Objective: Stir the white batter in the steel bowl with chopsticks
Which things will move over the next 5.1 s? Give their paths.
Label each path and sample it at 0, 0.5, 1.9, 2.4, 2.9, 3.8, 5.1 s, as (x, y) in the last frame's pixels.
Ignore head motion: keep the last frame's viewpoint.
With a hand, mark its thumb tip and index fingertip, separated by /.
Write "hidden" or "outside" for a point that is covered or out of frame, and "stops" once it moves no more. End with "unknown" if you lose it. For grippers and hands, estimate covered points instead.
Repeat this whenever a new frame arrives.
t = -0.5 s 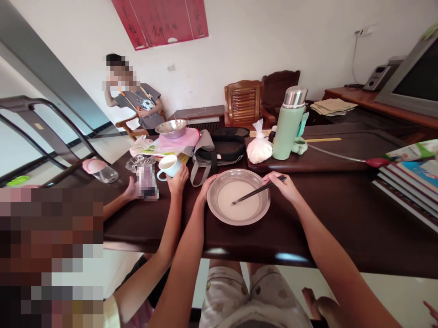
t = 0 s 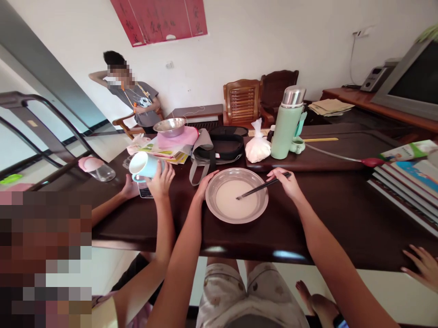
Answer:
pair of black chopsticks: (263, 186) (257, 191) (255, 190) (261, 188) (265, 185) (258, 185) (260, 189)

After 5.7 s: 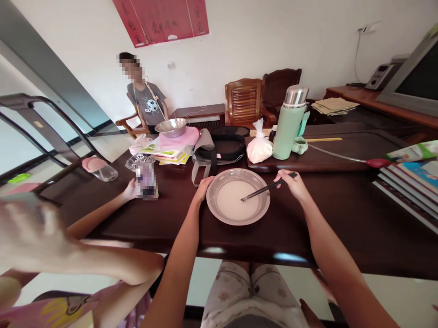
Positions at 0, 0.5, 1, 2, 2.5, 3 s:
pair of black chopsticks: (268, 187) (259, 188) (267, 183) (264, 184) (267, 188) (261, 184)
left hand: (214, 177)/(218, 182) (194, 172)/(200, 178) (170, 176)/(183, 169) (169, 173)/(186, 167) stops

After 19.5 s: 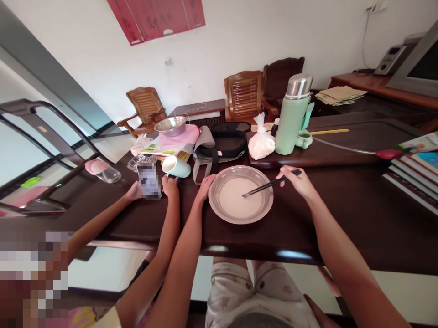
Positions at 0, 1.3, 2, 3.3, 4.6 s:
pair of black chopsticks: (271, 184) (264, 180) (262, 181) (267, 186) (265, 180)

